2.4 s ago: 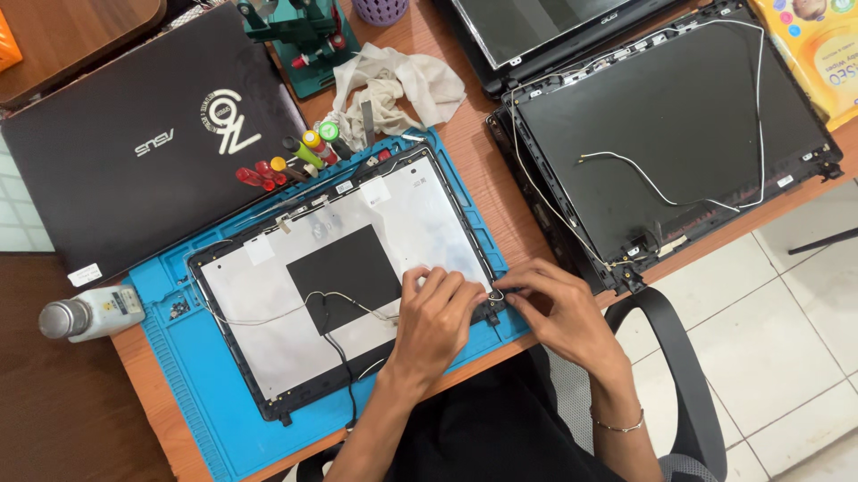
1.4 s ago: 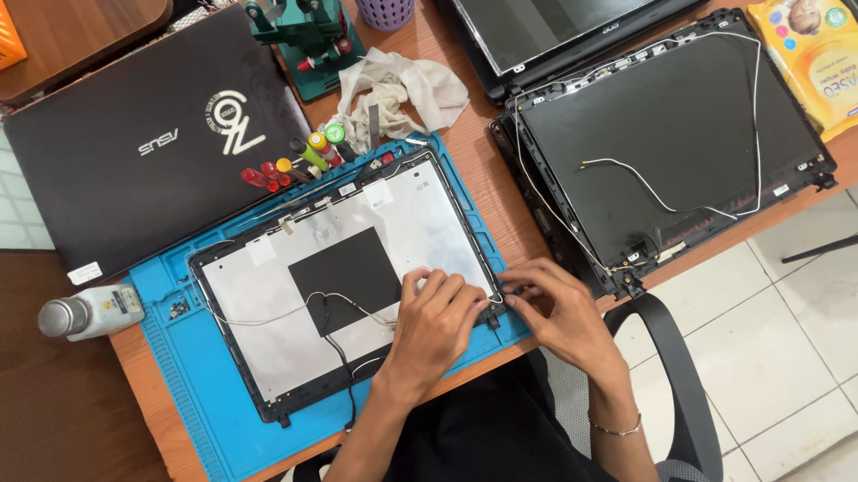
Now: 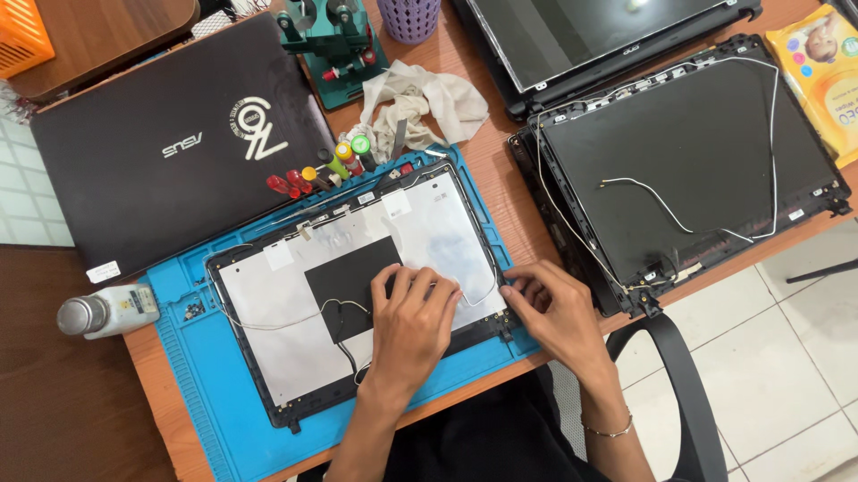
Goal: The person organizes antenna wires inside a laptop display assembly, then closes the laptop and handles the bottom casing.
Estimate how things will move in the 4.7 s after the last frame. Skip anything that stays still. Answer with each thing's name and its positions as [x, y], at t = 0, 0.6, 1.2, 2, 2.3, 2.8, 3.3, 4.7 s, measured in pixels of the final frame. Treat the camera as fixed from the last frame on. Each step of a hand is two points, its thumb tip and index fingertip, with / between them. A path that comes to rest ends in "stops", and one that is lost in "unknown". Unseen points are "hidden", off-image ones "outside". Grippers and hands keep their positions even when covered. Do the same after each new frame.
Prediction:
white antenna wire pair: [464, 297] [461, 307] [465, 302] [464, 309] [465, 309] [470, 304] [458, 299] [445, 263]
left hand: [459, 293]/[454, 291] [454, 310]/[451, 303] [471, 307]/[463, 291] [436, 312]/[452, 295] [437, 312]/[450, 302] [454, 295]/[457, 297] [432, 301]/[449, 286] [444, 269]/[438, 271]
right hand: [505, 293]/[508, 276] [493, 279]/[503, 266] [485, 276]/[500, 264] [495, 274]/[499, 261] [495, 272]/[498, 261] [496, 272]/[500, 258] [489, 262]/[497, 251] [466, 238]/[477, 224]

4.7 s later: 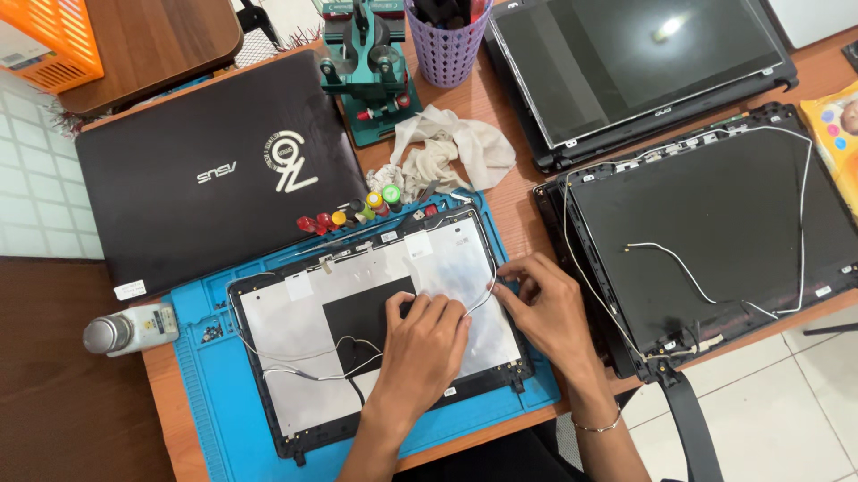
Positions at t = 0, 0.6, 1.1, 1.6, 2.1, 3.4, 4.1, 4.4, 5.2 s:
white antenna wire pair: [468, 312] [472, 300] [473, 297] [472, 294] [469, 295] [455, 291] [449, 291] stops
left hand: [467, 320]/[461, 321] [472, 309]/[466, 306] [472, 305]/[467, 304] [469, 306]/[466, 305] [465, 304]/[460, 304] [450, 298]/[450, 299] [443, 299]/[441, 305] stops
right hand: [490, 288]/[502, 274] [493, 281]/[494, 268] [494, 282]/[495, 263] [493, 267]/[491, 244] [493, 255]/[491, 235] [486, 240]/[487, 219] [478, 224]/[483, 211] [477, 227]/[483, 214] [485, 222]/[486, 212]

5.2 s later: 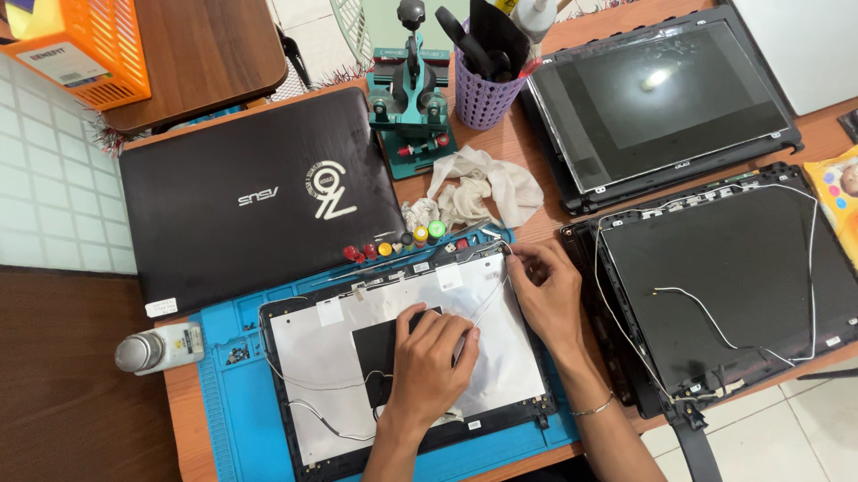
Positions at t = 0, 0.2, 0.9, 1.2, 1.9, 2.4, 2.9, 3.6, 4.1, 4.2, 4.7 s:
white antenna wire pair: [475, 319] [477, 323] [478, 322] [480, 329] [479, 327] [484, 387] [489, 387] [487, 398] [488, 402] [488, 406] [489, 412]
left hand: [474, 330]/[469, 335] [474, 331]/[469, 334] [475, 334]/[470, 336] [478, 341]/[471, 343] [478, 338]/[471, 342] [470, 320]/[467, 317] [459, 276]/[456, 251] [429, 274]/[425, 267] [417, 280]/[417, 269] stops
right hand: [510, 258]/[511, 248] [510, 255]/[512, 247] [504, 256]/[507, 246] [499, 253]/[502, 243] [500, 249]/[497, 242] [500, 259]/[495, 255] [504, 260]/[500, 259] [500, 252]/[504, 237] [498, 257]/[498, 243] [497, 257]/[500, 245] [495, 264]/[499, 257]

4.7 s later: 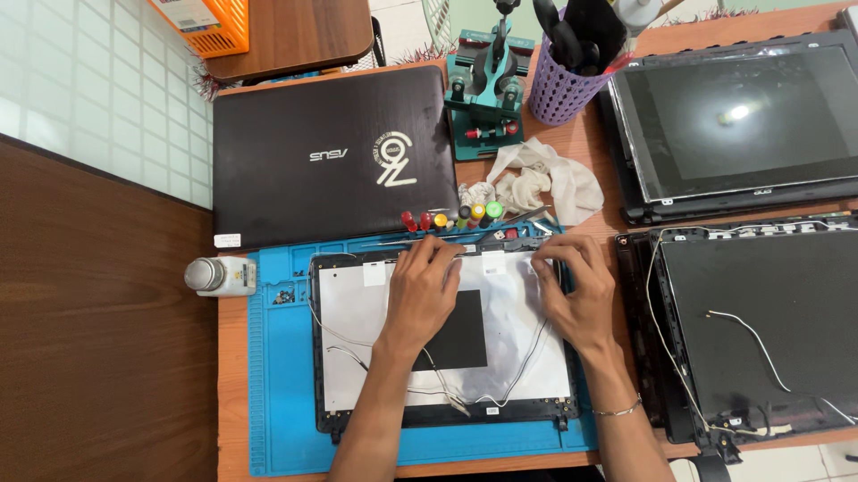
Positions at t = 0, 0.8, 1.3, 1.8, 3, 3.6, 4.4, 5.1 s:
left hand: [458, 265]/[460, 251] [410, 263]/[413, 261] [394, 263]/[401, 254] [377, 259]/[386, 249] [335, 262]/[345, 249] [332, 262]/[334, 257] [328, 258]/[335, 267] [328, 258]/[338, 257]

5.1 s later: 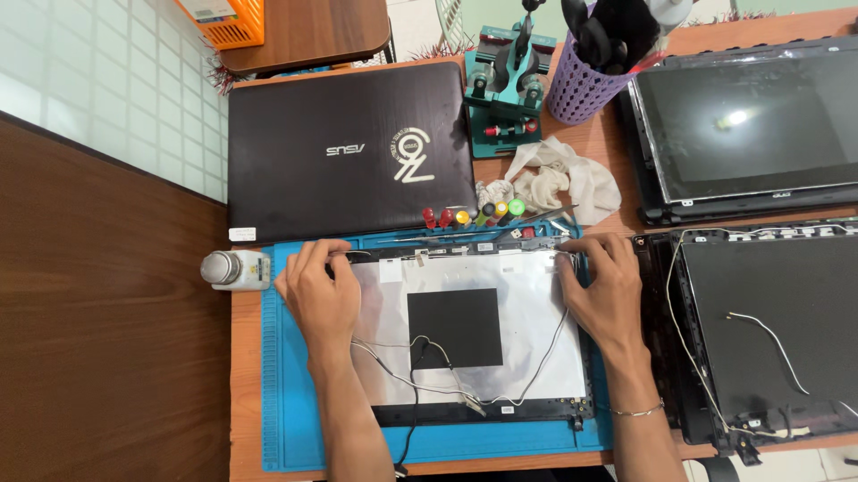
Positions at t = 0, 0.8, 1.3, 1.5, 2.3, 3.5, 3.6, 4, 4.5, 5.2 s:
white antenna wire pair: [517, 403] [521, 395] [535, 413] stops
black and silver display cable: [426, 340] [426, 340] [426, 340] [426, 340] [440, 319] [450, 314] [454, 318] [459, 325] [466, 327] [469, 326]
left hand: [338, 251]/[348, 250] [335, 286]/[346, 270] [405, 367]/[397, 336] [430, 371]/[414, 348] [417, 322]/[414, 320] [405, 344]/[405, 336] [414, 352]/[413, 346] [437, 374]/[434, 368] [464, 387]/[460, 376] [486, 388]/[481, 385]
right hand: [560, 260]/[566, 249] [566, 256]/[570, 238] [538, 285]/[547, 265] [496, 335]/[502, 313] [479, 381]/[485, 358] [498, 325]/[492, 313] [506, 323]/[495, 309] [514, 323]/[497, 312] [515, 327]/[493, 315] [490, 331]/[485, 301]

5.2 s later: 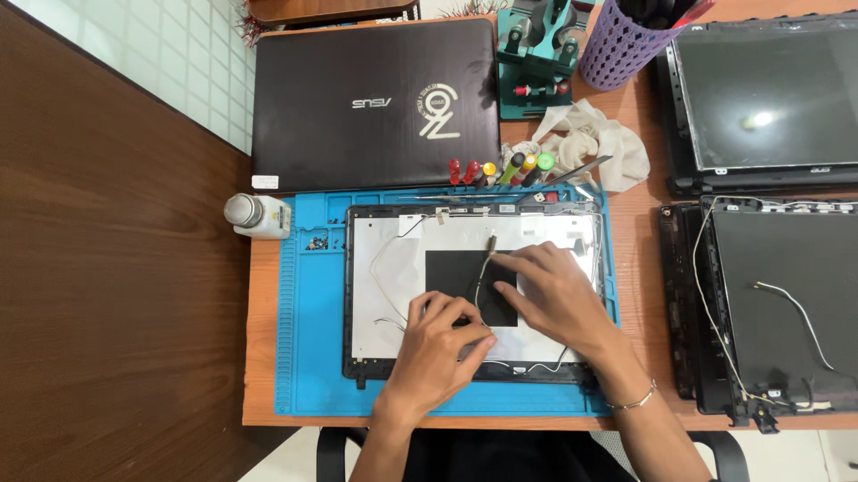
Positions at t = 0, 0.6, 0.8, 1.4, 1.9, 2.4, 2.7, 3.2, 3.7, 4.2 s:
white antenna wire pair: [540, 367] [540, 367] [540, 367] [540, 367] [540, 367] [540, 367] [540, 367] [504, 363] [497, 369] [490, 348]
black and silver display cable: [479, 283] [478, 286] [472, 287] [466, 311] [467, 314] [464, 303] [466, 306] [465, 315] stops
left hand: [491, 343]/[487, 340] [463, 311]/[482, 293] [467, 310]/[474, 298] [465, 317]/[463, 310] [463, 320]/[463, 311] [461, 316]/[463, 305] [447, 310]/[452, 305] [377, 333]/[388, 323] [380, 333]/[381, 324] [362, 270]/[364, 263]
right hand: [500, 288]/[497, 258] [500, 296]/[488, 271] [501, 300]/[487, 272] [500, 305]/[485, 283] [502, 313]/[479, 294] [513, 315]/[474, 301] [518, 309]/[495, 284] [510, 375]/[503, 350] [503, 377]/[504, 366] [513, 358]/[501, 340]

